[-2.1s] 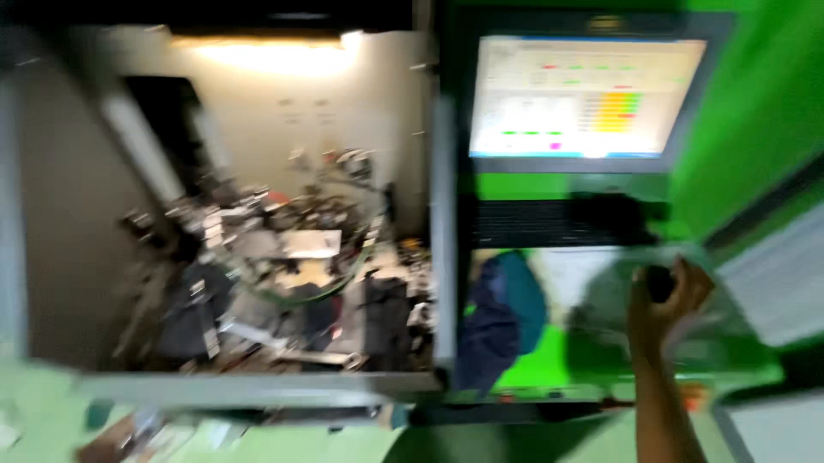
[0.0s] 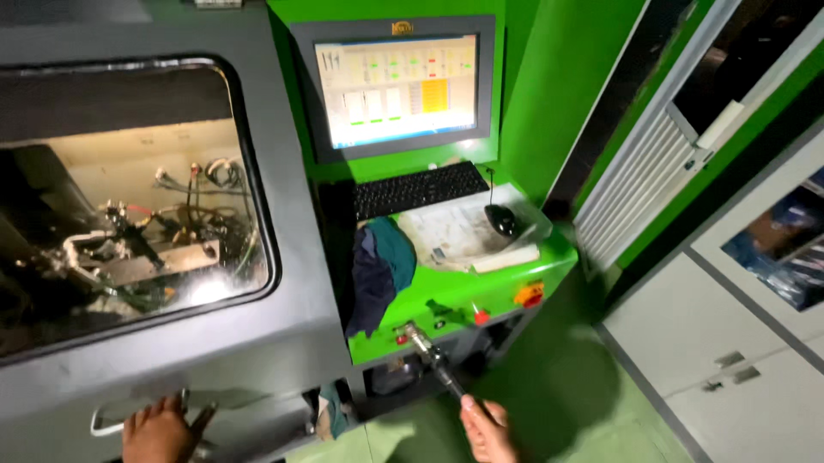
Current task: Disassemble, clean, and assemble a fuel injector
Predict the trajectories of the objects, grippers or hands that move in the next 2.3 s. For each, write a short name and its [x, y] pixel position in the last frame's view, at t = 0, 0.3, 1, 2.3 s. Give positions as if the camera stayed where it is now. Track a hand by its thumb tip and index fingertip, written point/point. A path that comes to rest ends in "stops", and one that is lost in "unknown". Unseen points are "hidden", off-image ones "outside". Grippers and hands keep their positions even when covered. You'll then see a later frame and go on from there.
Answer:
black and silver fuel injector: [440, 367] [370, 336] [375, 269] [369, 274]
black computer mouse: [502, 220] [502, 220] [497, 209] [505, 202]
right hand: [465, 399]/[471, 428] [392, 360]/[390, 386] [489, 223]/[495, 204] [496, 222]/[496, 206]

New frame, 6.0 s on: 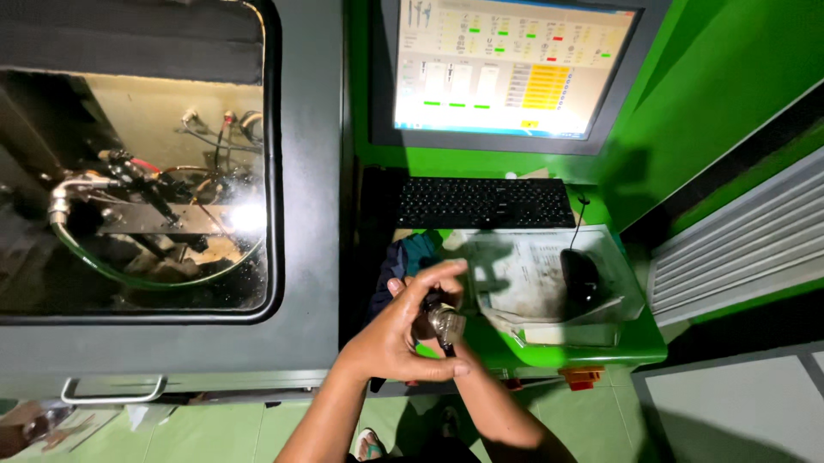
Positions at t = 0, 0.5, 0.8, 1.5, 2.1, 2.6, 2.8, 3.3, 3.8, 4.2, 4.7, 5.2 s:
black and silver fuel injector: hidden [441, 309] [432, 263] [441, 262] [440, 208] [448, 202] [445, 194] [442, 196] [449, 213] [442, 208] [422, 197] [423, 199]
left hand: [463, 364]/[464, 273] [461, 335]/[469, 291] [443, 278]/[427, 231] [465, 264]/[449, 261] [436, 157]/[454, 171] [439, 153]/[464, 169] [411, 140]/[464, 147] [400, 143]/[465, 159] [456, 174]/[480, 184] [447, 170]/[466, 176] [404, 143]/[446, 169] [408, 145]/[450, 175]

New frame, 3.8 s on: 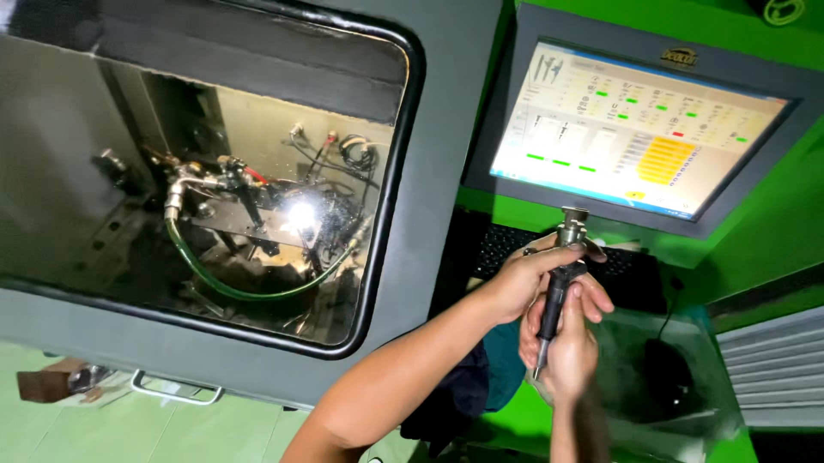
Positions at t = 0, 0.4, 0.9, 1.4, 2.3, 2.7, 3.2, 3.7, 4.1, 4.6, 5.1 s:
black and silver fuel injector: [559, 286] [547, 275] [527, 259] [529, 263] [548, 275] [530, 267] [522, 262] [532, 265] [532, 265] [533, 276] [568, 340]
left hand: [582, 249]/[603, 263] [573, 244]/[591, 252] [535, 209]/[574, 244] [538, 211]/[576, 250] [582, 276]/[587, 254] [575, 259]/[560, 249] [567, 250]/[550, 245] [578, 268]/[558, 258] [577, 267]/[558, 256] [577, 258]/[563, 271] [604, 376]/[565, 346]
right hand: [576, 287]/[532, 325] [557, 297]/[519, 315] [510, 329]/[489, 338] [510, 333]/[493, 323] [516, 330]/[500, 347] [512, 330]/[496, 348] [511, 326]/[491, 326] [500, 323]/[494, 332] [500, 323]/[492, 330] [506, 322]/[503, 312] [503, 332]/[495, 360]

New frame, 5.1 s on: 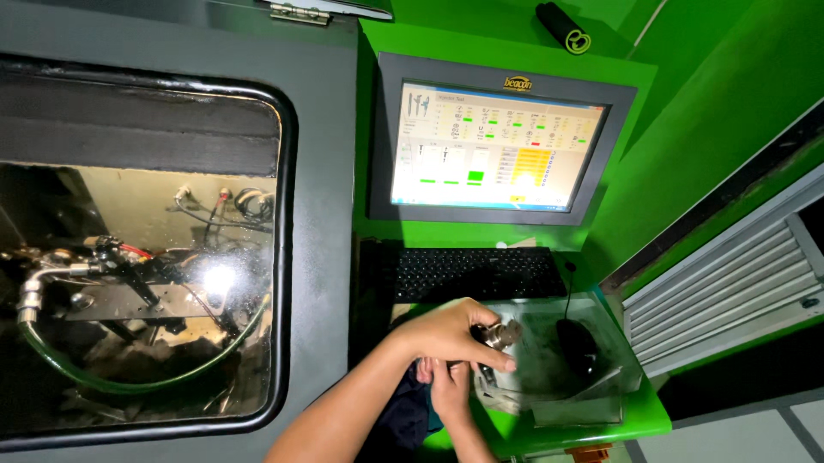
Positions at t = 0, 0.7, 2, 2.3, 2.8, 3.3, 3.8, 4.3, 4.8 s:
black and silver fuel injector: [484, 341] [466, 328] [512, 339] [497, 328] [471, 309] [445, 290] [439, 288] [468, 287] [479, 321]
left hand: [512, 366]/[476, 348] [454, 242]/[464, 243] [421, 241]/[451, 240] [469, 270]/[479, 274] [471, 263]/[474, 279] [470, 263]/[477, 274] [456, 261]/[465, 274] [447, 254]/[451, 258] [444, 252]/[456, 269]
right hand: [432, 349]/[430, 378] [431, 336]/[431, 372] [472, 331]/[453, 360] [433, 342]/[429, 370] [455, 324]/[437, 363] [454, 327]/[437, 361] [452, 325]/[439, 360] [439, 334]/[435, 369] [445, 341]/[436, 366]

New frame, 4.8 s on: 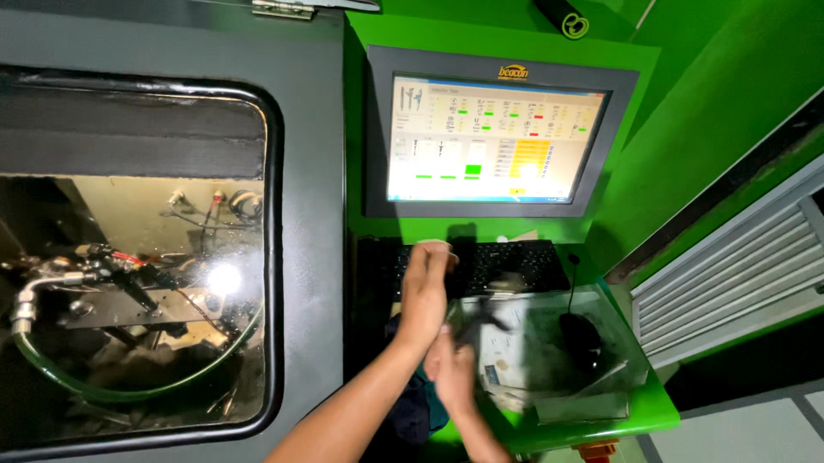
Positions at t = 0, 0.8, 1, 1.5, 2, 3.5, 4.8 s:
black and silver fuel injector: [479, 316] [447, 307] [510, 314] [509, 312] [484, 308] hidden [531, 343]
left hand: [438, 248]/[452, 264] [414, 237]/[445, 261] [408, 235]/[440, 252] [402, 233]/[438, 252] [412, 240]/[445, 256] [426, 244]/[463, 252] [441, 239]/[480, 274]
right hand: [445, 337]/[437, 363] [427, 334]/[434, 363] [469, 319]/[453, 352] [469, 319]/[452, 355] [448, 328]/[437, 366] [419, 344]/[412, 358] [479, 342]/[462, 375]

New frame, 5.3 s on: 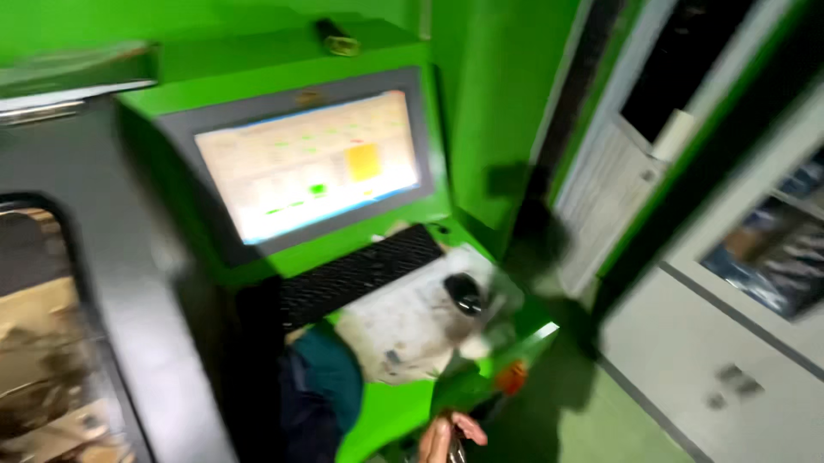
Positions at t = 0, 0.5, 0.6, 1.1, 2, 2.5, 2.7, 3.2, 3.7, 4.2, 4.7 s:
black and silver fuel injector: [456, 450] outside outside outside outside outside outside outside outside outside outside
right hand: [433, 425]/[437, 436] outside outside outside outside outside outside outside outside outside outside

